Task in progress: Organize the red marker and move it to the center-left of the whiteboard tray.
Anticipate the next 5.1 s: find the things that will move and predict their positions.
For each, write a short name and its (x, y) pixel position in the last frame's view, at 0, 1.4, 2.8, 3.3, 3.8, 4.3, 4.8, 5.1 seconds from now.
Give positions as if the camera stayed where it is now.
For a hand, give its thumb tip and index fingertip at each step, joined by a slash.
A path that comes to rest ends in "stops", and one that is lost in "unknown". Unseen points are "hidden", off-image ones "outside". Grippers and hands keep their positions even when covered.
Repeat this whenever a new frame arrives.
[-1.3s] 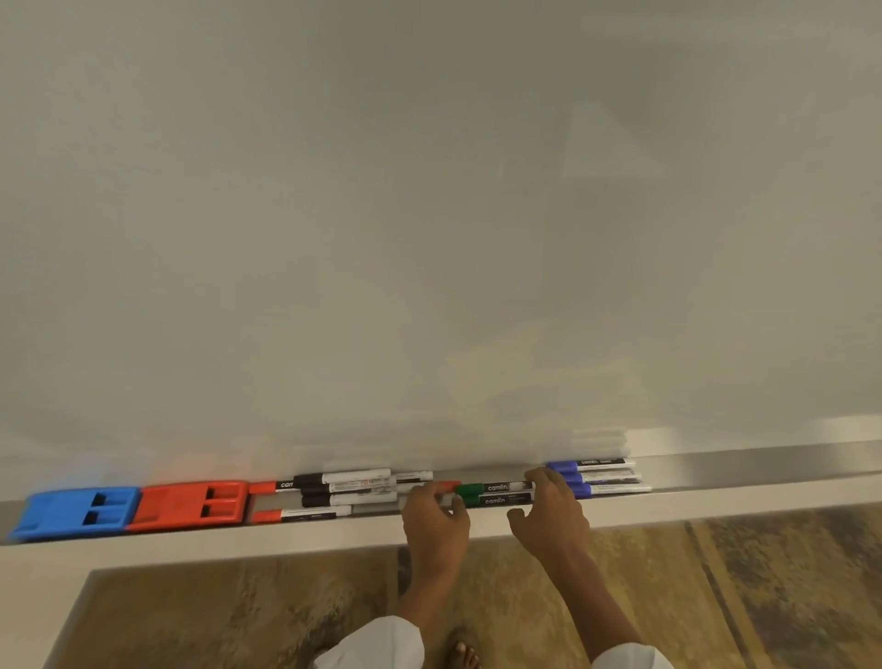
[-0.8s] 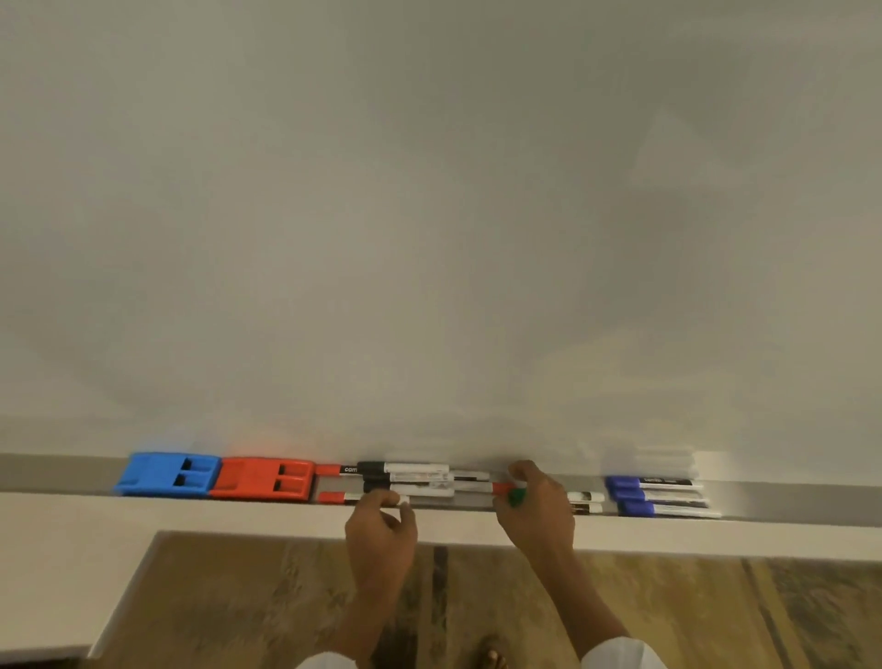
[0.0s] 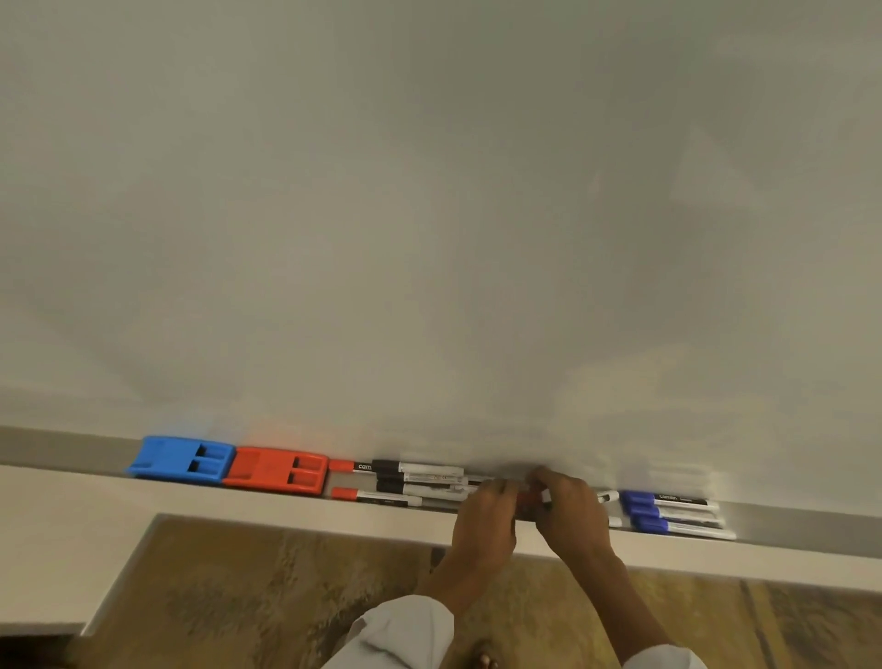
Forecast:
red-capped marker: (504, 492) (297, 474) (380, 477) (392, 475) (398, 480) (413, 482) (440, 487) (432, 487)
bunch of black-capped markers: (420, 479) (420, 479) (422, 484) (425, 484) (426, 485) (441, 488) (468, 491) (461, 488)
left hand: (513, 507)/(516, 479) (285, 461)/(259, 457) (351, 460)/(356, 462) (362, 454)/(368, 461) (370, 458)/(375, 464) (387, 461)/(389, 467) (414, 463)/(414, 470) (407, 465)/(409, 472)
right hand: (532, 502)/(528, 490) (340, 522)/(348, 481) (448, 510)/(464, 486) (429, 514)/(466, 472) (426, 501)/(468, 469) (444, 507)/(481, 476) (470, 507)/(505, 480) (463, 508)/(497, 480)

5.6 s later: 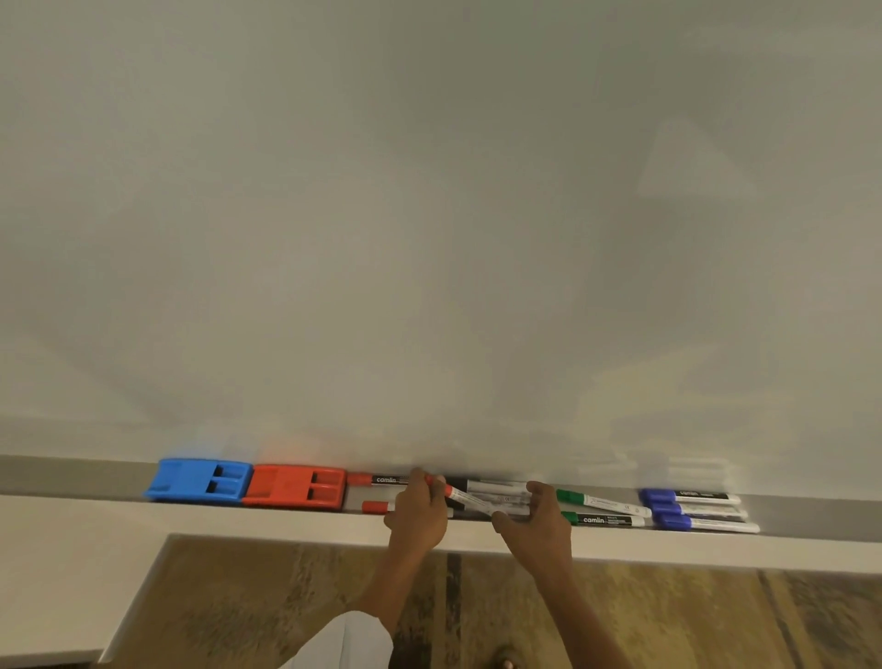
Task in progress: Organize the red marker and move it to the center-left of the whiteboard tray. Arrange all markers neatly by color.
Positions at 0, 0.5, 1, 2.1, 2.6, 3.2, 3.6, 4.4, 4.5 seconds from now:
red-capped marker: (463, 498) (475, 499) (507, 486) (576, 492) (608, 492) (522, 482) (416, 491) (402, 497) (402, 498)
bunch of black-capped markers: (491, 498) (502, 499) (509, 502) (498, 500) stops
left hand: (438, 473)/(436, 485) (449, 472)/(446, 484) (466, 462)/(474, 476) (530, 467)/(539, 481) (564, 475)/(568, 486) (478, 479)/(492, 485) (370, 490)/(376, 496) (370, 493)/(364, 494) (372, 493)/(365, 490)
right hand: (492, 516)/(525, 486) (506, 514)/(539, 483) (522, 507)/(528, 494) (585, 518)/(611, 485) (623, 527)/(649, 499) (582, 511)/(590, 485) (455, 523)/(454, 495) (427, 534)/(440, 501) (435, 533)/(452, 502)

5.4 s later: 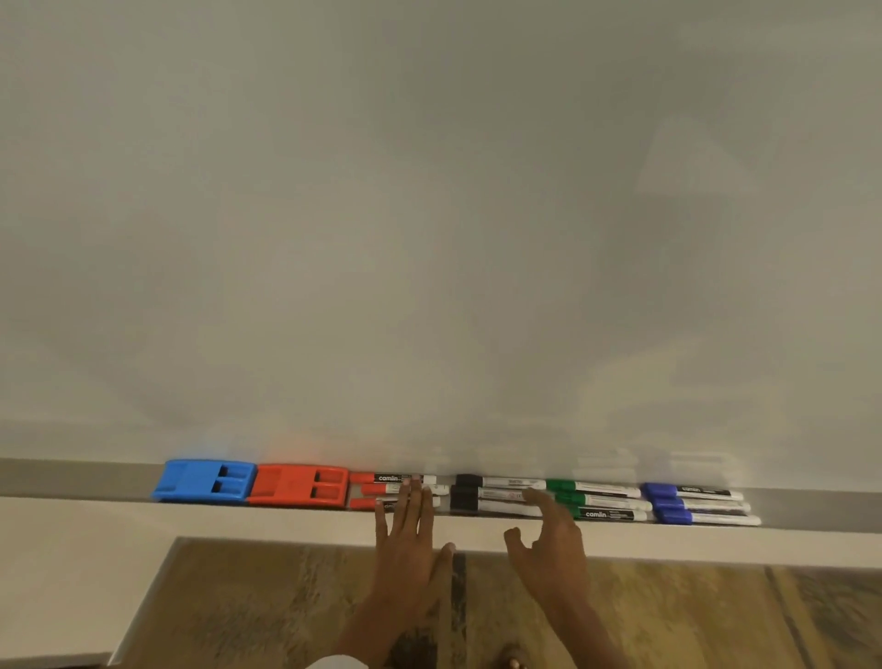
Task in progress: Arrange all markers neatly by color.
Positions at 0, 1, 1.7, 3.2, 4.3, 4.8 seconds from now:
left hand: (453, 534)/(422, 494) (457, 531)/(426, 476) (441, 526)/(417, 501) (507, 513)/(453, 473) (511, 521)/(461, 472) (627, 558)/(571, 482)
right hand: (508, 529)/(523, 491) (466, 547)/(488, 482) (476, 564)/(489, 498) (512, 521)/(547, 476) (511, 525)/(539, 483) (616, 524)/(645, 488)

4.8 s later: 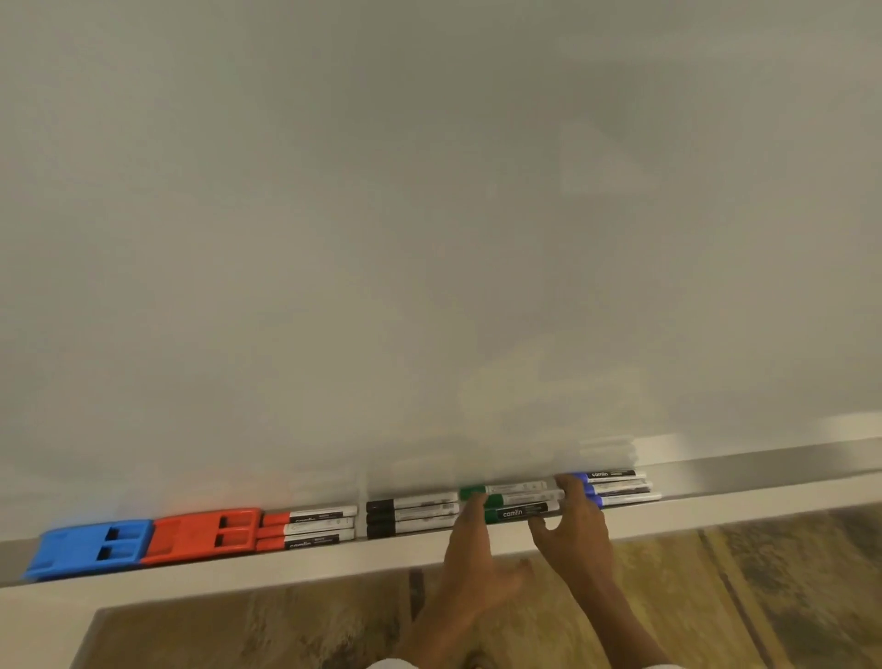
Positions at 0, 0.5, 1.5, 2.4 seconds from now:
left hand: (535, 555)/(482, 487) (522, 583)/(512, 500) (510, 587)/(503, 493) (520, 575)/(505, 491)

